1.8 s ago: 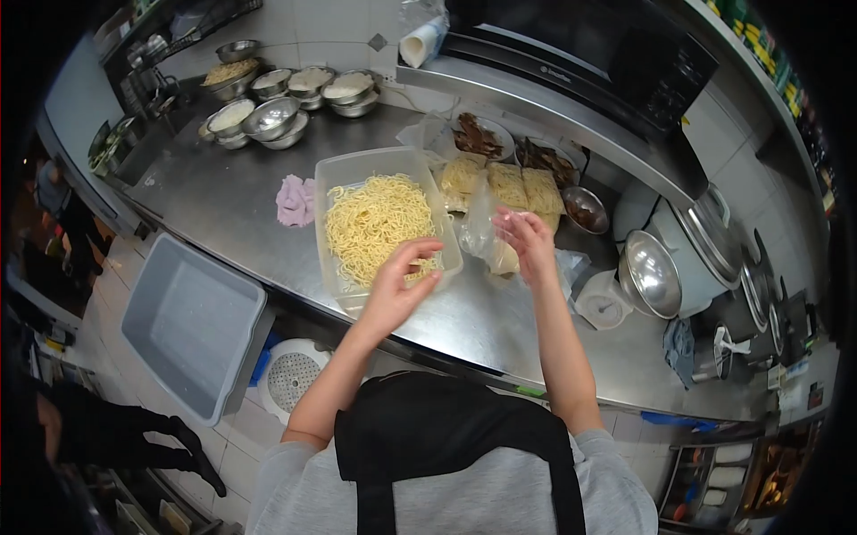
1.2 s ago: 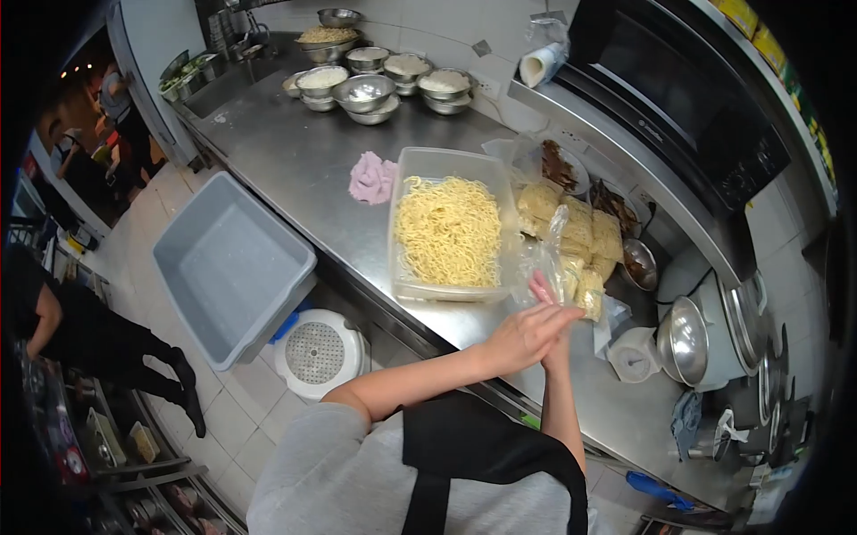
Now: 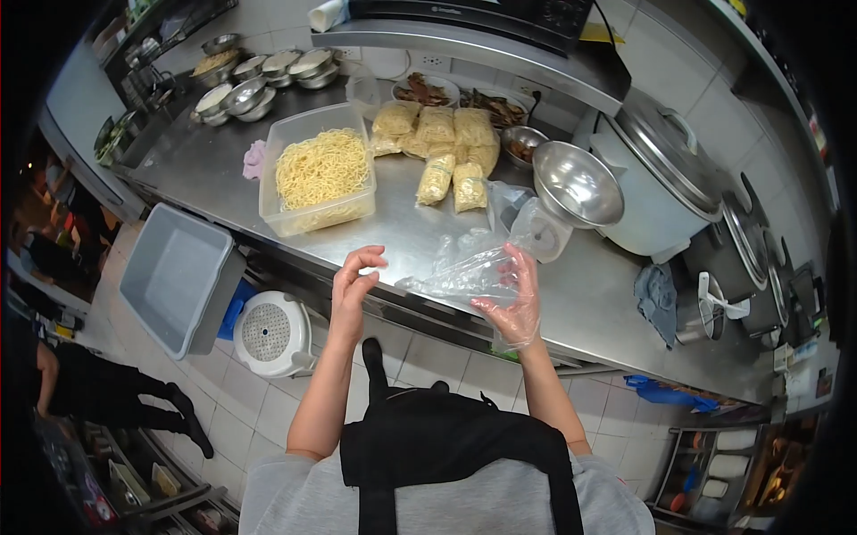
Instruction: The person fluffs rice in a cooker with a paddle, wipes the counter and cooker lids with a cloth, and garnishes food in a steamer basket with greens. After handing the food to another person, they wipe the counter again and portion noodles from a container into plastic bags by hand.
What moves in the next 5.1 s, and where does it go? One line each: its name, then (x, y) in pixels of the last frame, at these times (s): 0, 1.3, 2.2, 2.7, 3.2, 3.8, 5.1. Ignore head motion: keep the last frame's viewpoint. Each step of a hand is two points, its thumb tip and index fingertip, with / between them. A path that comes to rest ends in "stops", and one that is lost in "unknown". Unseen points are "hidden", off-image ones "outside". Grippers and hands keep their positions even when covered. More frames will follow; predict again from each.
thin transparent plastic hand-cover bag: (469, 277) (495, 281) (485, 261) (437, 259) (388, 295) (470, 282) (406, 261)
left hand: (383, 273)/(386, 267) (445, 233)/(438, 208) (523, 332)/(536, 306) (408, 267)/(408, 254) (364, 290)/(358, 268) (440, 254)/(439, 218) (463, 328)/(462, 318)
right hand: (466, 302)/(504, 242) (503, 312)/(523, 272) (523, 270)/(496, 250) (576, 320)/(560, 300) (659, 287)/(675, 289) (636, 283)/(642, 269) (456, 242)/(420, 231)

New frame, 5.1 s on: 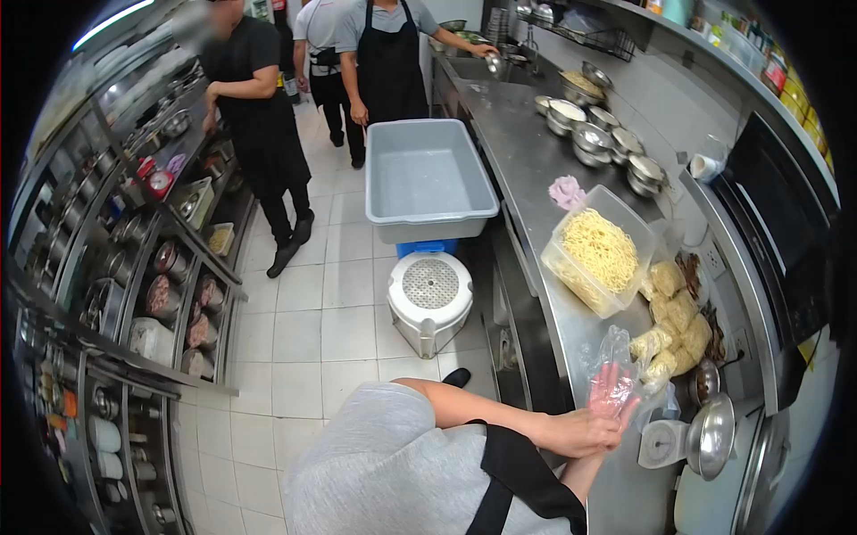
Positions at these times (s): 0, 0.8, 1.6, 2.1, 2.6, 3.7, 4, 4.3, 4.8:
clear plastic portion bag with blue print: hidden hidden hidden hidden hidden (523, 155) (502, 171) (503, 170) (575, 151)
handful of yellow noodles: hidden hidden hidden hidden hidden hidden hidden (613, 219) (583, 254)
thin transparent plastic hand-cover bag: (613, 374) (627, 401) (628, 398) hidden hidden hidden hidden hidden hidden
left hand: (600, 445)/(609, 439) (590, 471)/(596, 464) (583, 433)/(586, 428) (554, 274)/(558, 271) (604, 235)/(605, 237) (499, 138)/(500, 132) (486, 155)/(490, 148) (491, 156)/(494, 149) (565, 151)/(567, 130)
right hand: (641, 396)/(629, 366) (667, 402)/(656, 361) (658, 356)/(651, 347) (646, 270)/(648, 270) (637, 323)/(653, 316) (609, 255)/(618, 237) (600, 236)/(605, 214) (625, 230)/(628, 209) (590, 264)/(579, 247)

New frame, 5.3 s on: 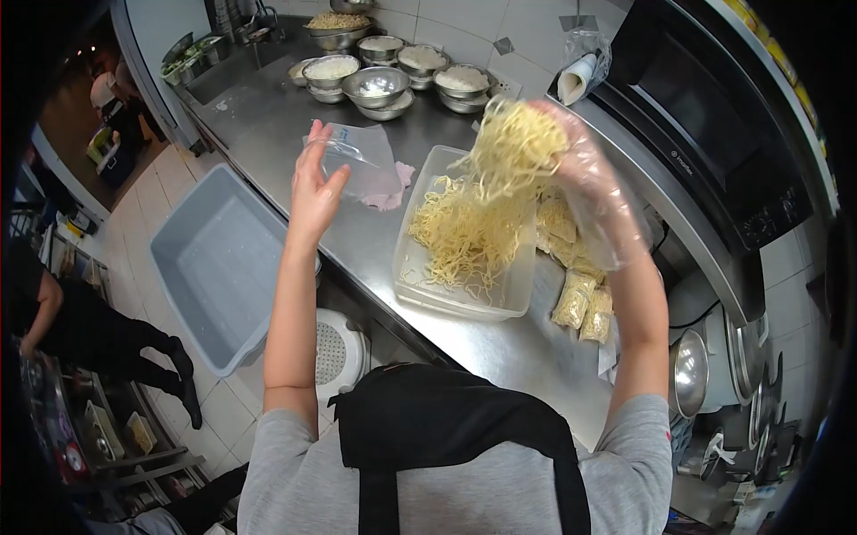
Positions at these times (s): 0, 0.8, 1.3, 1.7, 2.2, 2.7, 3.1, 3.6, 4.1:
clear plastic portion bag with blue print: (362, 160) (410, 140) (404, 153) (399, 162) (394, 175) (403, 168) (434, 129) (475, 139) (458, 171)
handful of yellow noodles: (513, 147) (564, 72) (583, 64) (596, 59) (611, 54) (629, 58) (511, 157) (483, 184) (461, 172)
left hand: (344, 164)/(329, 124) (399, 145)/(397, 111) unknown

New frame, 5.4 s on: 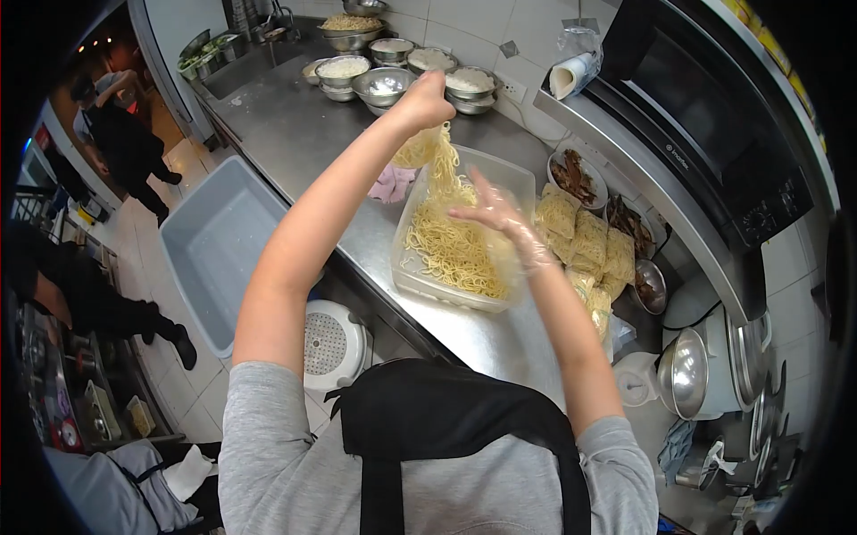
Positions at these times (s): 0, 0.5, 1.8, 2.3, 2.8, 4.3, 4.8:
clear plastic portion bag with blue print: (418, 138) (417, 146) (452, 158) (463, 178) (436, 146) hidden hidden
handful of yellow noodles: (427, 150) (428, 157) (462, 164) (463, 182) (437, 152) hidden hidden
left hand: (445, 105)/(438, 66) (433, 116)/(438, 81) (464, 129)/(463, 95) (458, 143)/(480, 119) (436, 114)/(441, 86) unknown
right hand: (451, 214)/(467, 178) (492, 199)/(497, 196) (523, 141)/(518, 155) (480, 119)/(478, 122) (590, 85)/(575, 81) unknown

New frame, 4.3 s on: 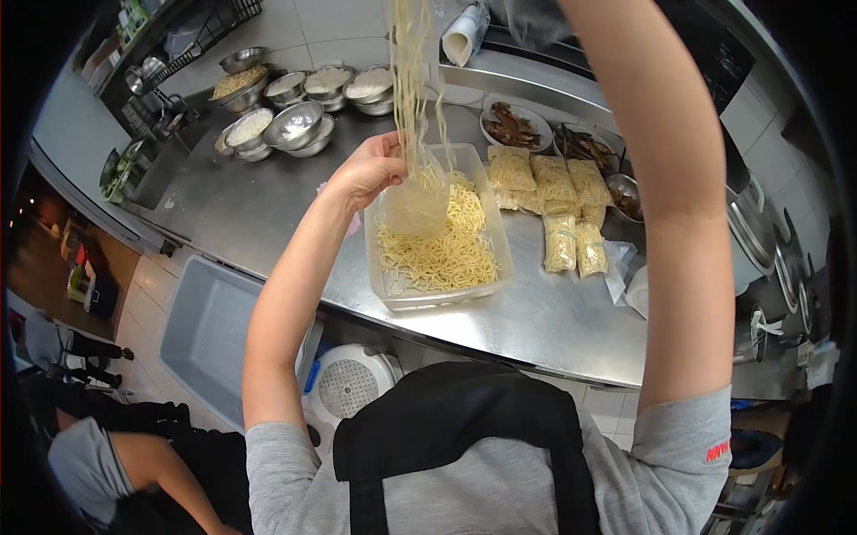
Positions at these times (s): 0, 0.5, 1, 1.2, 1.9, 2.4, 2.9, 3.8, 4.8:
clear plastic portion bag with blue print: hidden hidden (353, 142) (344, 146) (353, 171) (345, 154) (313, 178) (369, 209) (365, 190)
handful of yellow noodles: hidden hidden (357, 155) (346, 157) (355, 183) (349, 168) (317, 193) (372, 222) (368, 201)

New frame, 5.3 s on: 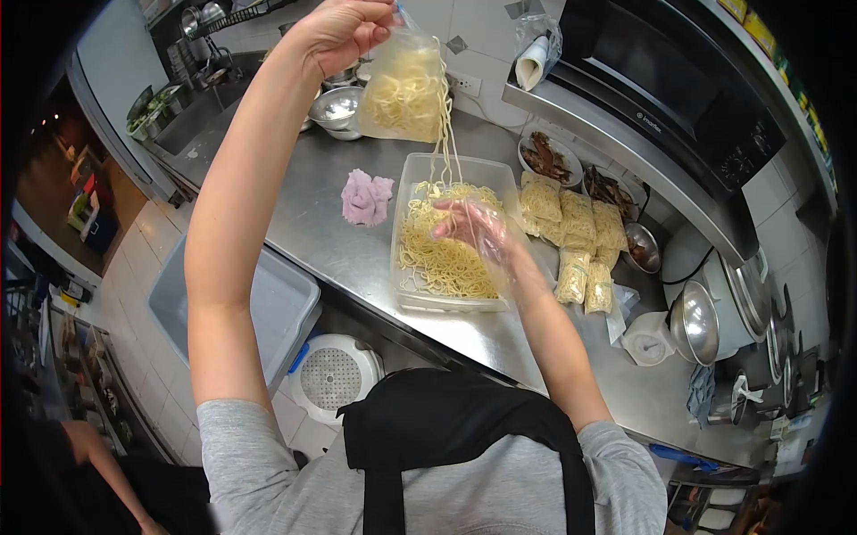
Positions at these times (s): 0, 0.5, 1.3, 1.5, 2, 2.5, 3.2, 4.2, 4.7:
clear plastic portion bag with blue print: (402, 84) (386, 79) (437, 161) (488, 187) (599, 239) (721, 301) (727, 324) (721, 334) (709, 321)
handful of yellow noodles: (402, 100) (386, 91) (436, 171) (485, 196) (590, 246) (714, 311) (721, 331) (716, 339) (702, 327)
left hand: (386, 23)/(395, 1) (375, 14)/outside (450, 130)/(465, 92) (475, 149)/(503, 127) (608, 213)/(633, 183) (738, 264)/(751, 239) (732, 310)/(749, 280) (727, 329)/(734, 314) (724, 307)/(735, 304)
right hand: (471, 199)/(437, 205) (468, 232)/(464, 240) (514, 85)/(506, 86) (529, 95)/(512, 90) (617, 265)/(632, 207) (812, 298)/(812, 271) (721, 331)/(719, 331) (734, 348)/(730, 344) (733, 344)/(732, 341)

